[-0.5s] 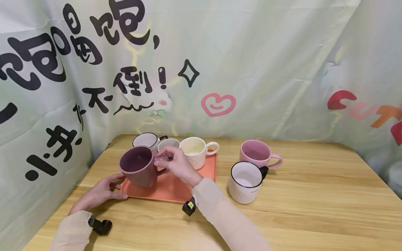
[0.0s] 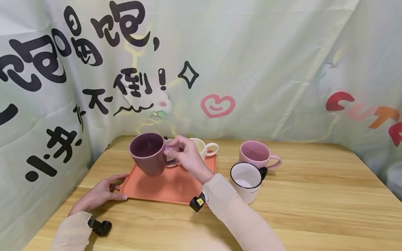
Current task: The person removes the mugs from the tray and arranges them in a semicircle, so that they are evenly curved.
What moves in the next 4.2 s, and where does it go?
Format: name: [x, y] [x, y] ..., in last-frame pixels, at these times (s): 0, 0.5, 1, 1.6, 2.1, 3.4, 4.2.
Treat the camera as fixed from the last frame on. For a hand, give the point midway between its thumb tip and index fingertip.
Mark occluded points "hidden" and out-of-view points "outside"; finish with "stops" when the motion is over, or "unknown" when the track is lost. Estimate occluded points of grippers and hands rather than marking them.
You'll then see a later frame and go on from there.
dark purple mug: [149, 153] [166, 140] [182, 131] [198, 126] [213, 125] [248, 121] [267, 124]
right hand: [167, 152] [185, 140] [201, 132] [217, 125] [231, 122] [266, 120] [286, 125]

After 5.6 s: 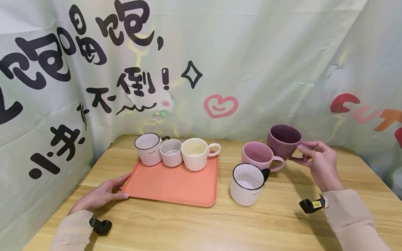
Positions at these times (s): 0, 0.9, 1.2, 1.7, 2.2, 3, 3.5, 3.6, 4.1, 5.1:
right hand: [304, 145] [300, 157] [300, 159] [300, 159] [301, 159] [305, 147] [293, 124] [288, 122] [265, 116] [228, 120]

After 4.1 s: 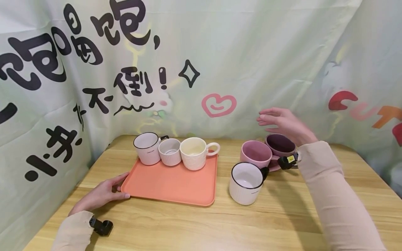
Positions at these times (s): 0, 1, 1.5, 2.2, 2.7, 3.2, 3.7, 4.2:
cream mug with round handle: [193, 153] [193, 153] [193, 153] [193, 153] [193, 154] [193, 153] [195, 144] [200, 136]
right hand: [263, 115] [226, 119] [215, 127] [208, 133] [208, 146] [209, 150] [210, 137] [216, 129]

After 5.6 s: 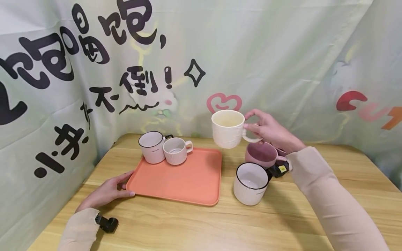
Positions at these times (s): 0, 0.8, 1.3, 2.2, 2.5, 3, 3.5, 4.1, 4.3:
cream mug with round handle: [227, 129] [246, 127] [260, 123] [286, 126] [296, 127] [305, 127] [315, 130] [328, 134] [330, 136]
right hand: [247, 123] [266, 122] [283, 118] [312, 125] [323, 126] [333, 128] [344, 132] [359, 138] [362, 140]

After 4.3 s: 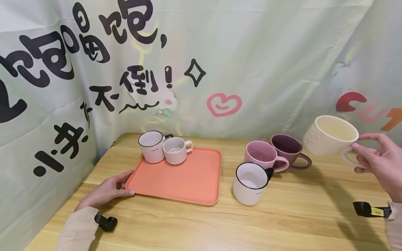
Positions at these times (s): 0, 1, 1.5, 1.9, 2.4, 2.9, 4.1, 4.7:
cream mug with round handle: [330, 136] [329, 145] [319, 155] [315, 156] stops
right hand: [361, 141] [353, 151] [338, 159] [332, 166] [332, 169] [331, 170] [304, 121] [268, 112]

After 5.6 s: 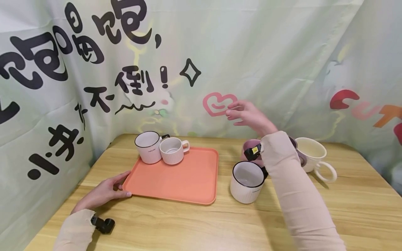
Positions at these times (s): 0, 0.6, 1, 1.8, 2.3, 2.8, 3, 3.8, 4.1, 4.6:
small white ribbed cup: [171, 151] [171, 151] [171, 151] [171, 151] [172, 151] [172, 153] [173, 153] [175, 146] [175, 142] [182, 134]
right hand: [230, 111] [210, 120] [201, 126] [187, 137] [186, 146] [183, 151] [182, 150] [187, 140] [188, 136] [195, 128]

